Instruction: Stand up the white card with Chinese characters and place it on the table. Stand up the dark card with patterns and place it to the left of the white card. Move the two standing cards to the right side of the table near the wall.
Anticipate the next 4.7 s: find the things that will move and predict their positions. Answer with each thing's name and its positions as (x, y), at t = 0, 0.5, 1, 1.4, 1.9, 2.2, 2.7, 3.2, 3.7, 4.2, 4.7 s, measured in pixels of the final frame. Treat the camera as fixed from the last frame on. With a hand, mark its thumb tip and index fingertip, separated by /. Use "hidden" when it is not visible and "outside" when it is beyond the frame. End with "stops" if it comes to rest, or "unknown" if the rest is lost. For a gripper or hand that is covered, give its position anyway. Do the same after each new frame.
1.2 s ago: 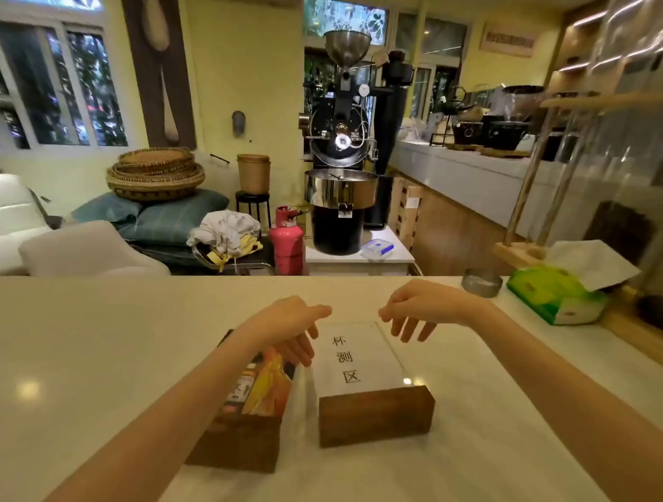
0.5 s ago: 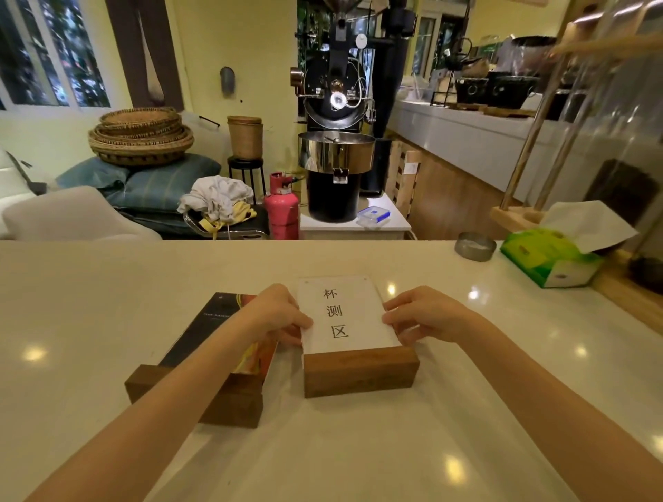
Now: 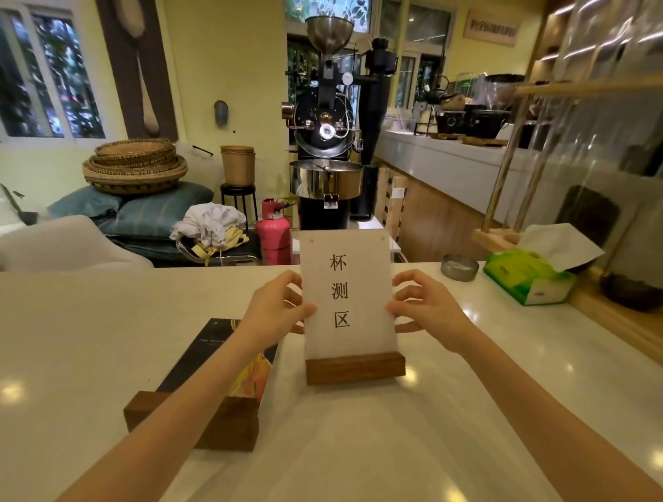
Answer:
white sign with Chinese characters on wooden base: (349, 307) (356, 318) (356, 323) (358, 320) (358, 320) (358, 320) (358, 320) (358, 320) (358, 320) (363, 315) (381, 319)
dark patterned sign with cartoon back on wooden base: (214, 379) (214, 379) (214, 379) (214, 379) (213, 381) (211, 376) (197, 335) (210, 344) (209, 345) (211, 344) (249, 331)
left hand: (316, 304)/(310, 287) (317, 318)/(318, 299) (318, 326)/(318, 306) (220, 318)/(226, 326) (175, 377)/(180, 382) (176, 380)/(181, 380) (164, 365)/(158, 349) (175, 375)/(173, 359) (183, 363)/(184, 341) (177, 370)/(182, 353) (220, 357)/(225, 341)
right hand: (385, 303)/(389, 285) (396, 319)/(402, 306) (399, 324)/(414, 319) (294, 364)/(292, 377) (252, 384)/(250, 383) (253, 378)/(251, 375) (251, 348)/(254, 326) (265, 357)/(266, 338) (394, 310)/(415, 294) (383, 339)/(387, 322) (410, 343)/(415, 337)

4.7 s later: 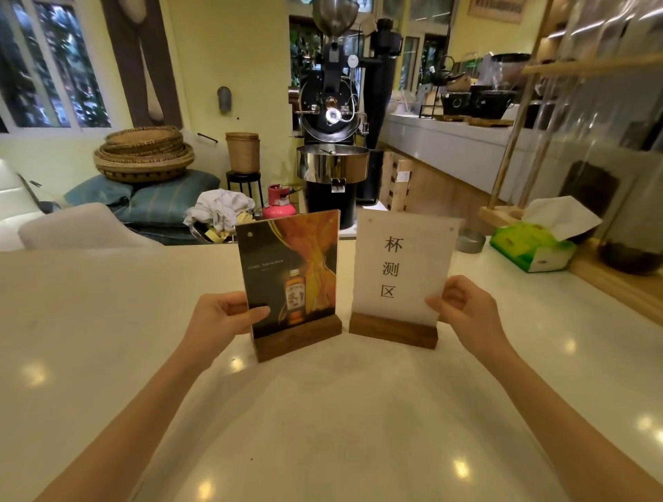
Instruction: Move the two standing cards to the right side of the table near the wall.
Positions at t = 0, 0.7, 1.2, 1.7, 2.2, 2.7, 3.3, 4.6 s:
white sign with Chinese characters on wooden base: (402, 278) (541, 267) (617, 259) outside outside outside stops
dark patterned sign with cartoon back on wooden base: (293, 285) (480, 258) (580, 242) (635, 251) (635, 252) (633, 254) (640, 261) (638, 260)
left hand: (266, 309)/(271, 294) (472, 281)/(478, 290) (584, 281)/(566, 260) (648, 295)/(617, 269) (659, 297)/(615, 268) (625, 332)/(580, 284) (637, 337)/(584, 286) (639, 335)/(588, 292)
right hand: (428, 297)/(433, 292) (560, 293)/(576, 293) (629, 282)/(638, 272) outside outside (655, 276)/(653, 262) outside/(657, 273) (660, 284)/(658, 267)

